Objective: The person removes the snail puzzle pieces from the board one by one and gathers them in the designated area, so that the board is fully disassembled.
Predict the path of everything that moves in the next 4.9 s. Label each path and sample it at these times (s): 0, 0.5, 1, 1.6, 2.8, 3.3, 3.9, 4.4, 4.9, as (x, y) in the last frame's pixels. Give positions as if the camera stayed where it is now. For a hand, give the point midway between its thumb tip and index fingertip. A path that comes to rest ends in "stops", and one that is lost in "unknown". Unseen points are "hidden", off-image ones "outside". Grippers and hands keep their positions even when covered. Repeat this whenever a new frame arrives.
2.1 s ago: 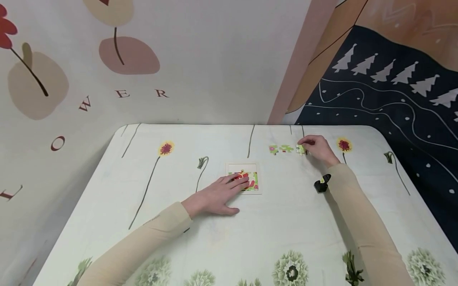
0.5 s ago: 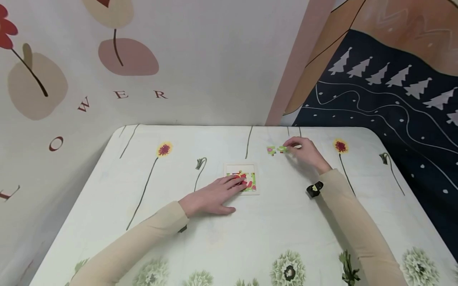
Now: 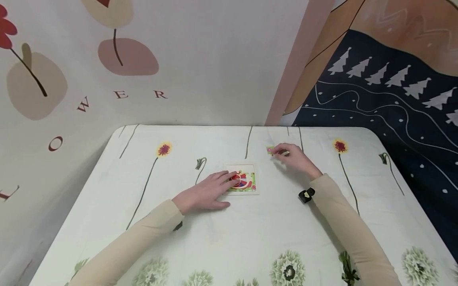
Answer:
right hand: (268, 154) (258, 163) (248, 171) (246, 175) (244, 174) (244, 173) (244, 174) (244, 172) (246, 171)

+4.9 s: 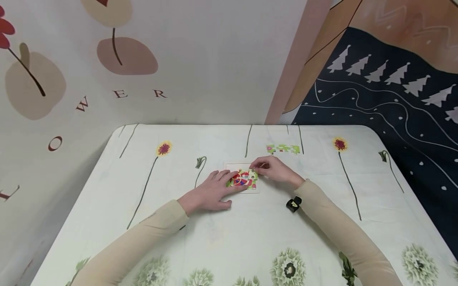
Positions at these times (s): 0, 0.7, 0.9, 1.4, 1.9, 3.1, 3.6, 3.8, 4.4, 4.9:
white, green and red edge puzzle piece: (252, 174) (265, 172) (270, 171) (282, 169) (293, 165) (296, 159) (296, 158) (296, 158) (296, 158) hidden
right hand: (246, 169) (261, 167) (265, 167) (277, 164) (289, 160) (293, 154) (293, 154) (294, 154) (293, 153) (278, 154)

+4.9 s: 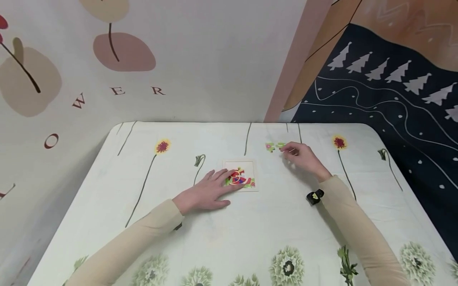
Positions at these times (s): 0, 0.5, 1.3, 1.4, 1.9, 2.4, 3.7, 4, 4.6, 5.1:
red and yellow snail shell puzzle piece: (240, 172) (240, 172) (240, 172) (240, 172) (240, 172) (240, 174) (239, 171) (239, 171) (242, 170) (249, 168)
right hand: (277, 153) (262, 156) (236, 162) (235, 163) (233, 165) (234, 168) (235, 167) (236, 166) (238, 165) (246, 162)

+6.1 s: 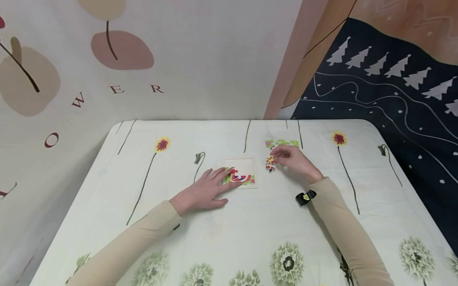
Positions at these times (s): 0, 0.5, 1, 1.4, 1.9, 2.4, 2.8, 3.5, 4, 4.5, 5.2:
red and yellow snail shell puzzle piece: (270, 164) (278, 159) (283, 156) (285, 152) (284, 152) (284, 153) (284, 153) hidden hidden (285, 154) (285, 154)
right hand: (266, 158) (274, 151) (280, 149) (281, 146) (280, 146) (280, 147) (281, 146) (268, 150) (253, 158) (239, 162) (228, 167)

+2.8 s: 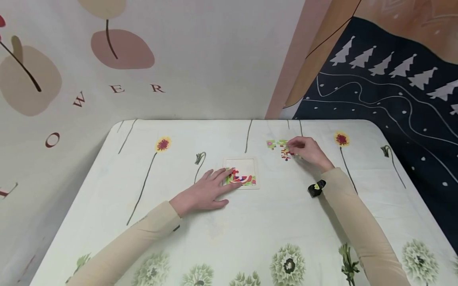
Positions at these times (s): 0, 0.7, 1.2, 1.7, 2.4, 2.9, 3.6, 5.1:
green edge puzzle piece with red patch: (233, 171) (233, 171) (233, 171) (233, 171) (233, 171) (232, 171) (233, 171) (250, 165)
right hand: (283, 146) (269, 151) (255, 158) (240, 163) (229, 167) (228, 170) (228, 167) (245, 159)

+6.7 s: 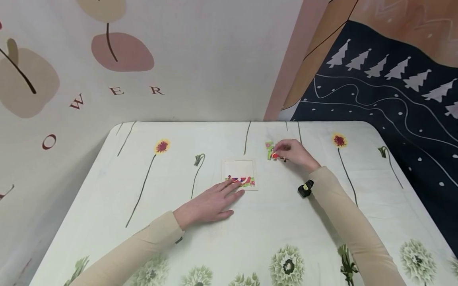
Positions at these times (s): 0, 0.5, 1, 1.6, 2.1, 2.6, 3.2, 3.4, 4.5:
left hand: (232, 202) (232, 202) (224, 189) (228, 178) (229, 181) stops
right hand: (269, 152) (269, 150) (268, 153) (253, 166) (249, 172) (246, 176) (245, 176) (245, 176) (249, 174)

